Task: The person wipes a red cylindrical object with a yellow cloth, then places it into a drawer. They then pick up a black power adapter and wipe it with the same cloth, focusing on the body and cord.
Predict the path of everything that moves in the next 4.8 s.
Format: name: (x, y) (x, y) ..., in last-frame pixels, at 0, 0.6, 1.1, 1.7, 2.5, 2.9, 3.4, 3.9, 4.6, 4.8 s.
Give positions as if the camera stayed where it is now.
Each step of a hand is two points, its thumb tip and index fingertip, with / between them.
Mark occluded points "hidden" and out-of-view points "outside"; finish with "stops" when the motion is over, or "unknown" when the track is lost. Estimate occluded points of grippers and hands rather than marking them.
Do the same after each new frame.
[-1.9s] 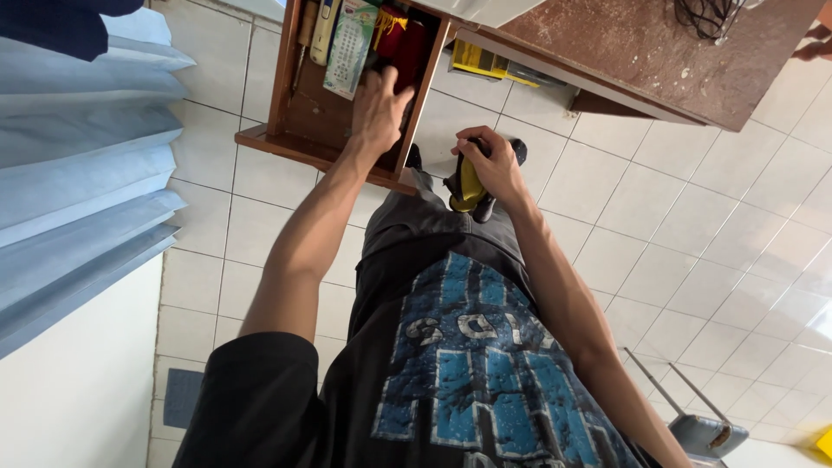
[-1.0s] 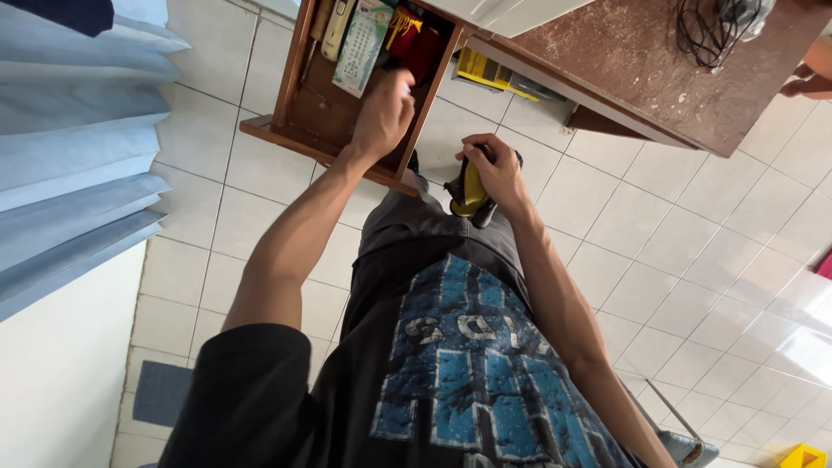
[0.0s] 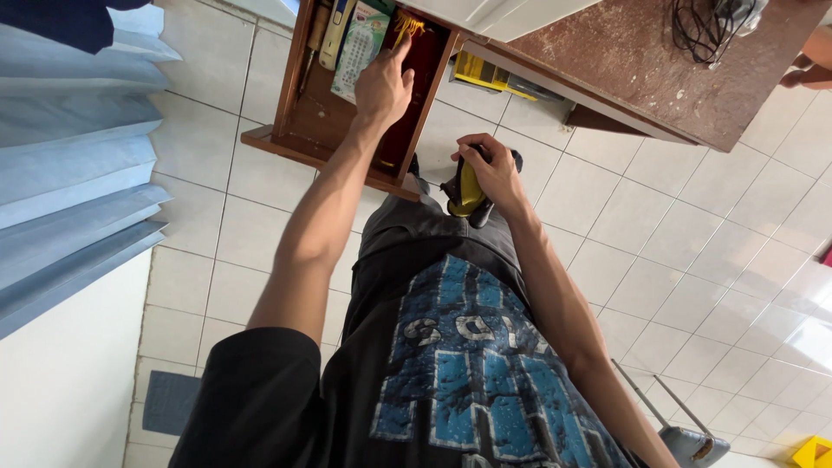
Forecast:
yellow and dark grey cloth: (465, 186) (466, 185) (477, 186) (558, 145) (739, 191) (771, 195) outside outside outside outside
small tube with white cap: hidden (371, 52) outside hidden hidden hidden hidden hidden hidden hidden
left hand: (411, 68)/(405, 33) (352, 36)/(355, 28) outside (561, 167)/(566, 124) outside outside outside outside outside outside
right hand: (464, 146)/(458, 145) (464, 143)/(459, 143) (476, 143)/(471, 142) (576, 126)/(559, 134) (755, 189)/(750, 191) (820, 195)/(775, 201) outside outside outside outside

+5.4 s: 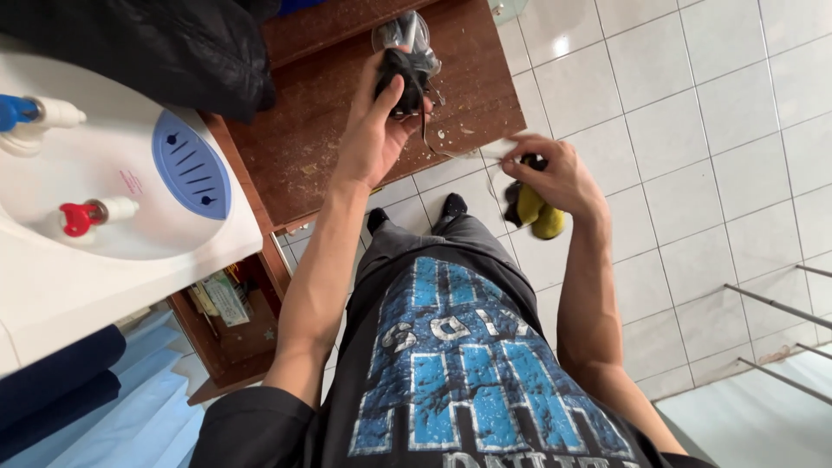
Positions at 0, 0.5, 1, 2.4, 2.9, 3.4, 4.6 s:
yellow and dark grey cloth: (534, 205) (511, 176) (595, 195) (574, 185) (594, 174) (609, 134) (642, 97)
black power adapter with cord: (402, 83) (485, 90) (473, 105) (546, 162) (569, 140) (559, 107) (612, 105)
left hand: (404, 82)/(407, 56) (497, 94)/(501, 69) (466, 93)/(473, 80) (479, 110)/(490, 139) (601, 156)/(557, 125) (563, 107)/(566, 77) (623, 124)/(628, 69)
right hand: (505, 166)/(502, 167) (522, 134)/(526, 144) (560, 153)/(558, 162) (540, 190)/(552, 139) (562, 167)/(584, 118) (659, 81)/(644, 111) (661, 112)/(641, 69)

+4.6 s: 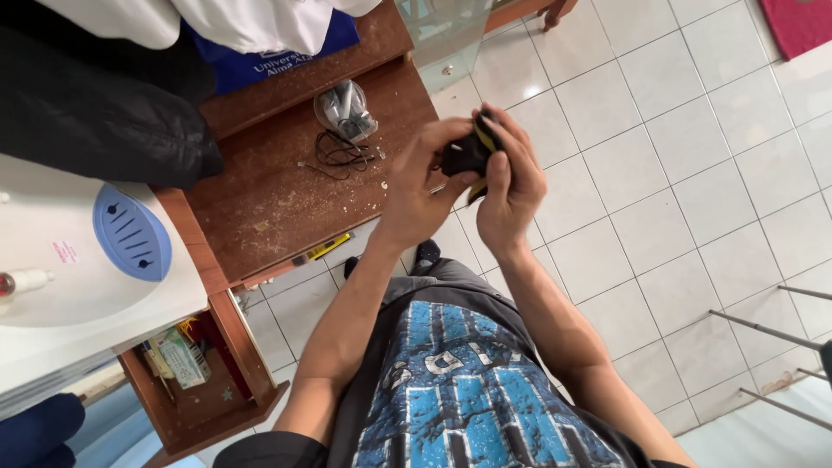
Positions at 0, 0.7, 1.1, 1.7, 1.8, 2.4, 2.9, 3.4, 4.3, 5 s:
yellow and dark grey cloth: (484, 146) (413, 152) (389, 146) (363, 89) (380, 100) (438, 124) (423, 124) (438, 128) (434, 133) (434, 145)
black power adapter with cord: (463, 153) (413, 124) (393, 106) (370, 107) (380, 118) (394, 116) (404, 90) (399, 109) (382, 82) (395, 111)
left hand: (482, 169)/(469, 123) (397, 157)/(394, 140) (377, 141)/(378, 133) (376, 134)/(377, 126) (388, 140)/(382, 129) (370, 134)/(378, 103) (391, 115)/(393, 112) (396, 118)/(412, 96) (339, 93)/(417, 70) (367, 141)/(384, 75)
right hand: (497, 157)/(481, 122) (414, 158)/(404, 137) (388, 135)/(414, 67) (382, 95)/(363, 55) (388, 76)/(364, 56) (477, 96)/(461, 66) (418, 170)/(405, 152) (437, 161)/(427, 144) (399, 153)/(394, 132) (469, 152)/(457, 164)

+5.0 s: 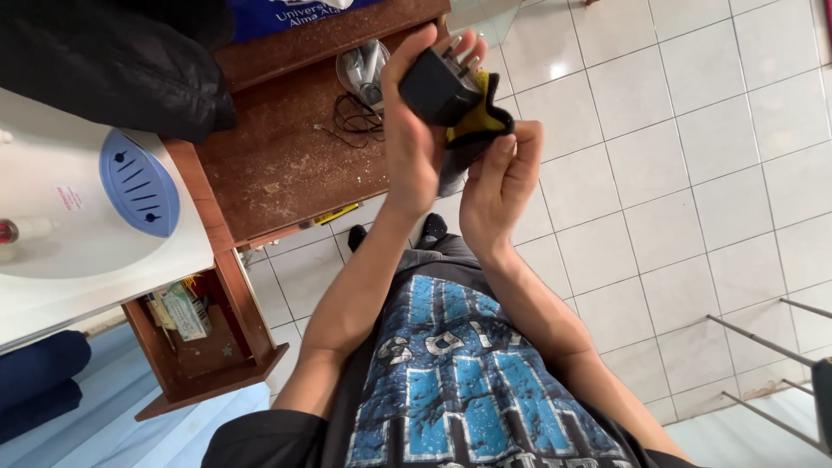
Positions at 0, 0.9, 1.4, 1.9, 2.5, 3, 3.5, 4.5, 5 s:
yellow and dark grey cloth: (473, 127) (471, 121) (461, 108) (440, 97) (438, 110) (453, 96) (466, 135) (449, 156) (436, 168)
black power adapter with cord: (439, 86) (423, 75) (430, 101) (422, 85) (418, 77) (432, 92) (410, 94) (436, 50) (435, 35)
left hand: (406, 118)/(431, 43) (379, 74)/(454, 57) (399, 80)/(449, 61) (398, 69)/(446, 57) (380, 41)/(442, 45) (439, 113)/(434, 59) (407, 103)/(421, 62) (419, 44)/(437, 6) outside/(425, 17)
right hand: (513, 140)/(495, 150) (502, 131)/(506, 129) (458, 134)/(460, 81) (416, 149)/(444, 133) (463, 136)/(459, 135) (473, 111)/(478, 104) (518, 110)/(523, 111) (462, 106)/(463, 96) (460, 116)/(457, 142)

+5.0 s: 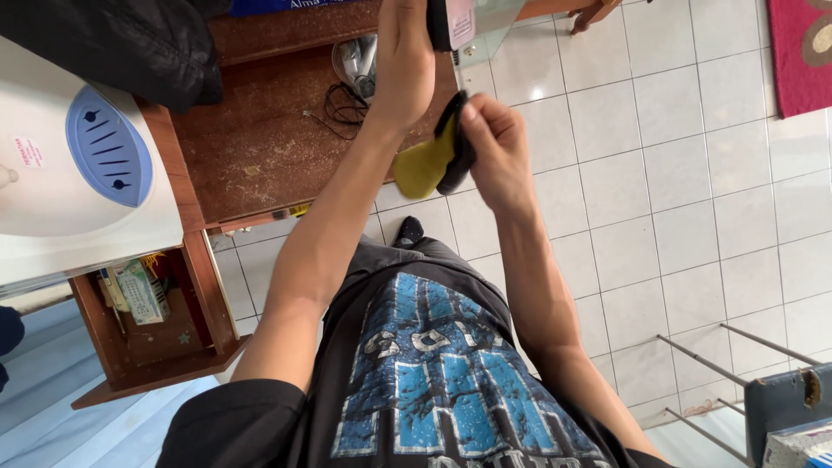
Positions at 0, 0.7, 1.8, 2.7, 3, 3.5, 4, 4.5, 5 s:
yellow and dark grey cloth: (434, 156) (449, 154) (440, 167) (462, 165) (469, 163) (426, 187) (398, 259) (433, 339) (508, 365)
black power adapter with cord: (450, 23) (445, 36) (419, 33) (495, 98) (495, 103) (448, 125) (425, 209) (476, 295) (546, 324)
left hand: outside/(442, 4) (410, 15)/(483, 29) (475, 50)/(490, 74) (505, 70)/(514, 81) (501, 65)/(511, 80) (452, 89)/(463, 98) (428, 183)/(439, 199) (488, 285)/(494, 288) (557, 304)/(565, 311)
right hand: (464, 107)/(457, 133) (490, 88)/(481, 120) (482, 103)/(474, 130) (505, 107)/(496, 134) (502, 120)/(495, 147) (459, 142)/(455, 169) (432, 224)/(428, 249) (485, 306)/(474, 323) (550, 335)/(537, 350)

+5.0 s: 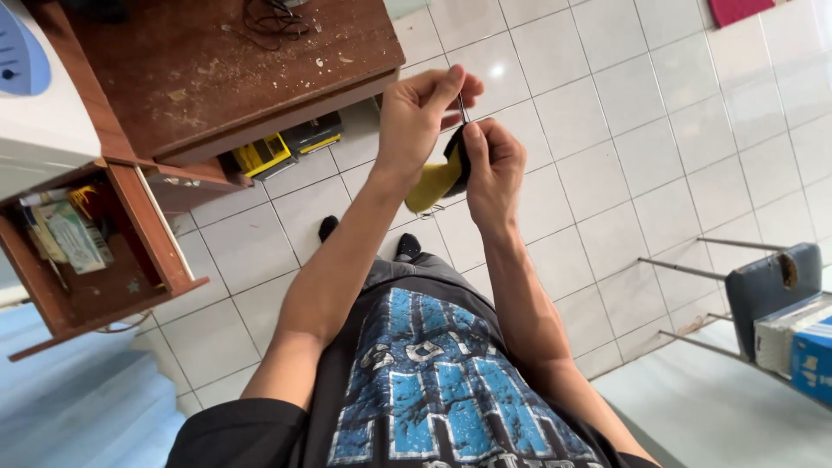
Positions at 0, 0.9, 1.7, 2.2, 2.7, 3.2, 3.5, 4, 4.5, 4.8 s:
yellow and dark grey cloth: (438, 175) (471, 181) (463, 184) (461, 186) (464, 184) (474, 181) (465, 178) (473, 180) stops
black power adapter with cord: (463, 109) (495, 118) (484, 118) (485, 124) (486, 127) (485, 122) (484, 119) (484, 123) (483, 128) hidden
left hand: (463, 68)/(478, 87) (497, 78)/(509, 92) (489, 78)/(500, 89) (492, 90)/(497, 104) (488, 93)/(496, 103) (502, 109)/(510, 125) (484, 93)/(492, 101) (497, 109)/(506, 115) (488, 104)/(496, 110) (508, 109)/(514, 120)
right hand: (471, 125)/(465, 153) (504, 128)/(495, 154) (494, 139)/(487, 168) (492, 140)/(486, 167) (496, 134)/(485, 163) (502, 122)/(481, 145) (494, 125)/(484, 154) (497, 120)/(473, 130) (491, 135)/(485, 163) (500, 126)/(485, 151)

